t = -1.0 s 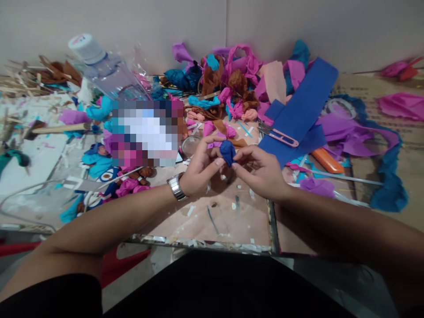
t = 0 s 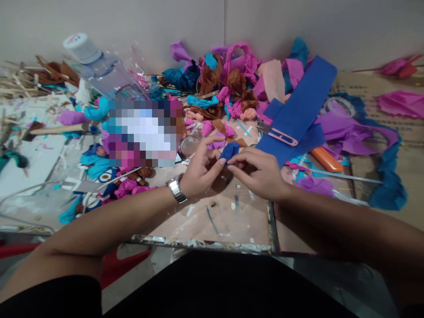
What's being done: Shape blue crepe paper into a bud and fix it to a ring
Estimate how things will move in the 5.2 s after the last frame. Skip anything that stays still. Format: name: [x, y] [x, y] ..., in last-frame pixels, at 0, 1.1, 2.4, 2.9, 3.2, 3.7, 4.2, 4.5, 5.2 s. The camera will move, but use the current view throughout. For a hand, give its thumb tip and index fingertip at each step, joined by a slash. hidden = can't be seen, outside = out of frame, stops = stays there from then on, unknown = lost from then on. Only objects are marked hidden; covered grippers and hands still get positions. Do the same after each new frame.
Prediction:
blue crepe paper bud: [230, 151] [226, 160] [228, 157] [233, 156] [238, 153] [239, 154] stops
left hand: [227, 162]/[225, 140] [228, 170]/[231, 152] [229, 172]/[227, 149] [232, 173]/[227, 145] [231, 167]/[223, 159] [231, 167]/[224, 164] [230, 166]/[228, 165] [230, 166]/[229, 165] [228, 163]/[227, 161]

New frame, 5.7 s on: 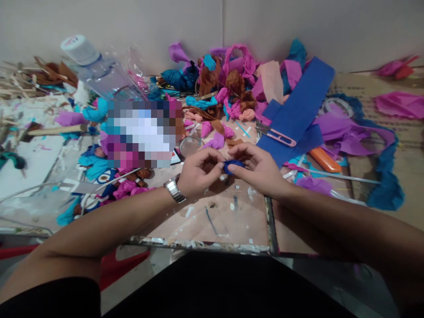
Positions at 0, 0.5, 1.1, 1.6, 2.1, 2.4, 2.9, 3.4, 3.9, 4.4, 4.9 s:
blue crepe paper bud: [234, 165] [236, 163] [231, 169] [231, 169] [232, 168] [232, 168] [233, 162] [231, 162] [231, 159] [233, 155] [234, 154]
left hand: [227, 164]/[222, 162] [229, 169]/[227, 164] [227, 165]/[227, 169] [226, 165]/[228, 168] [228, 165]/[226, 167] [228, 167]/[226, 168] [227, 161]/[223, 165] [227, 162]/[224, 161] [228, 164]/[226, 159] [229, 168]/[224, 164] [227, 164]/[222, 162]
right hand: [226, 167]/[228, 154] [229, 160]/[230, 159] [228, 166]/[227, 165] [230, 166]/[225, 165] [232, 163]/[227, 162] [229, 163]/[228, 166] [225, 170]/[225, 163] [228, 169]/[226, 168] [231, 165]/[229, 166] [230, 165]/[232, 164] [230, 163]/[232, 162]

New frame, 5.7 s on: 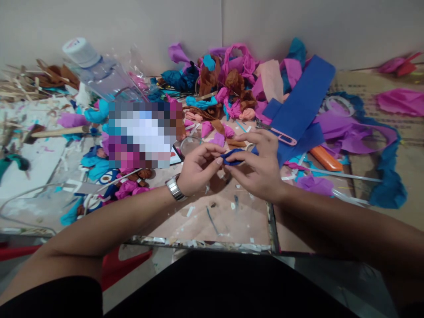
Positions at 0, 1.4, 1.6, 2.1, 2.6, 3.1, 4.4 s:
blue crepe paper bud: [233, 157] [235, 155] [235, 154] [233, 154] [230, 154] [226, 152] [216, 148]
left hand: [228, 160]/[224, 154] [230, 171]/[224, 169] [230, 170]/[224, 169] [233, 169]/[222, 164] [230, 169]/[217, 163] [229, 168]/[217, 157] [230, 162]/[223, 155]
right hand: [228, 164]/[228, 160] [226, 163]/[230, 156] [226, 162]/[230, 157] [225, 161]/[229, 156] [224, 163]/[229, 150] [220, 168]/[227, 155] [305, 204]/[312, 184]

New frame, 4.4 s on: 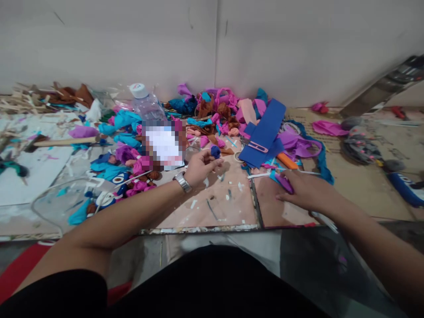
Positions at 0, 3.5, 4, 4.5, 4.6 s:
blue crepe paper bud: [215, 152] [219, 155] [226, 166] stops
small purple crepe paper scrap: [284, 182] [267, 169] stops
left hand: [226, 160]/[219, 158] [227, 164]/[219, 167] [229, 173]/[222, 174] stops

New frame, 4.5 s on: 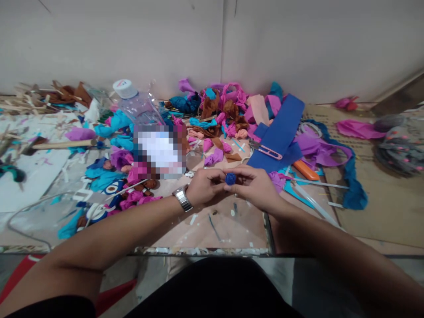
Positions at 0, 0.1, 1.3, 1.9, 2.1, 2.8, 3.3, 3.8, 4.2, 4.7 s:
blue crepe paper bud: [231, 178] [231, 177] [235, 172] [235, 182] [237, 180] [241, 173] [243, 173] stops
left hand: [234, 185]/[225, 187] [234, 184]/[225, 187] [234, 183]/[226, 191] [233, 187]/[223, 195] [233, 185]/[225, 191] [232, 180]/[229, 175] [230, 177]/[229, 176] [229, 178]/[231, 177] [230, 178]/[232, 178] [233, 180]/[231, 176]
right hand: [223, 186]/[221, 174] [225, 183]/[223, 177] [229, 183]/[227, 170] [232, 189]/[227, 180] [232, 184]/[229, 179] [232, 177]/[233, 172] [233, 176]/[236, 173] [234, 174]/[237, 173] [232, 176]/[234, 175] [232, 177]/[233, 176]

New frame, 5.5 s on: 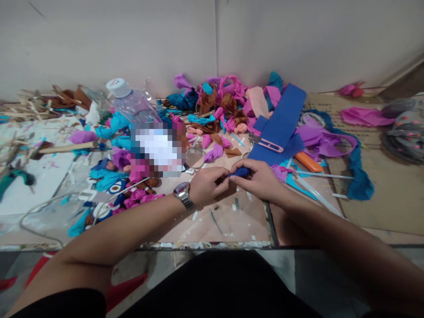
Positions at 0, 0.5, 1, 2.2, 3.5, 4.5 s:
blue crepe paper bud: [242, 172] [242, 175] [240, 173] [231, 158] [237, 175] outside
small purple crepe paper scrap: [280, 173] [280, 173] [280, 173] [274, 178] hidden [269, 192]
left hand: [231, 179]/[229, 181] [231, 182]/[230, 184] [230, 178]/[229, 179] [227, 167]/[223, 165] [225, 180]/[224, 178] [339, 64]/[329, 80]
right hand: [231, 178]/[230, 174] [231, 179]/[230, 178] [230, 180]/[229, 169] [277, 174]/[275, 172] [248, 164]/[247, 163] [202, 214]/[191, 209]

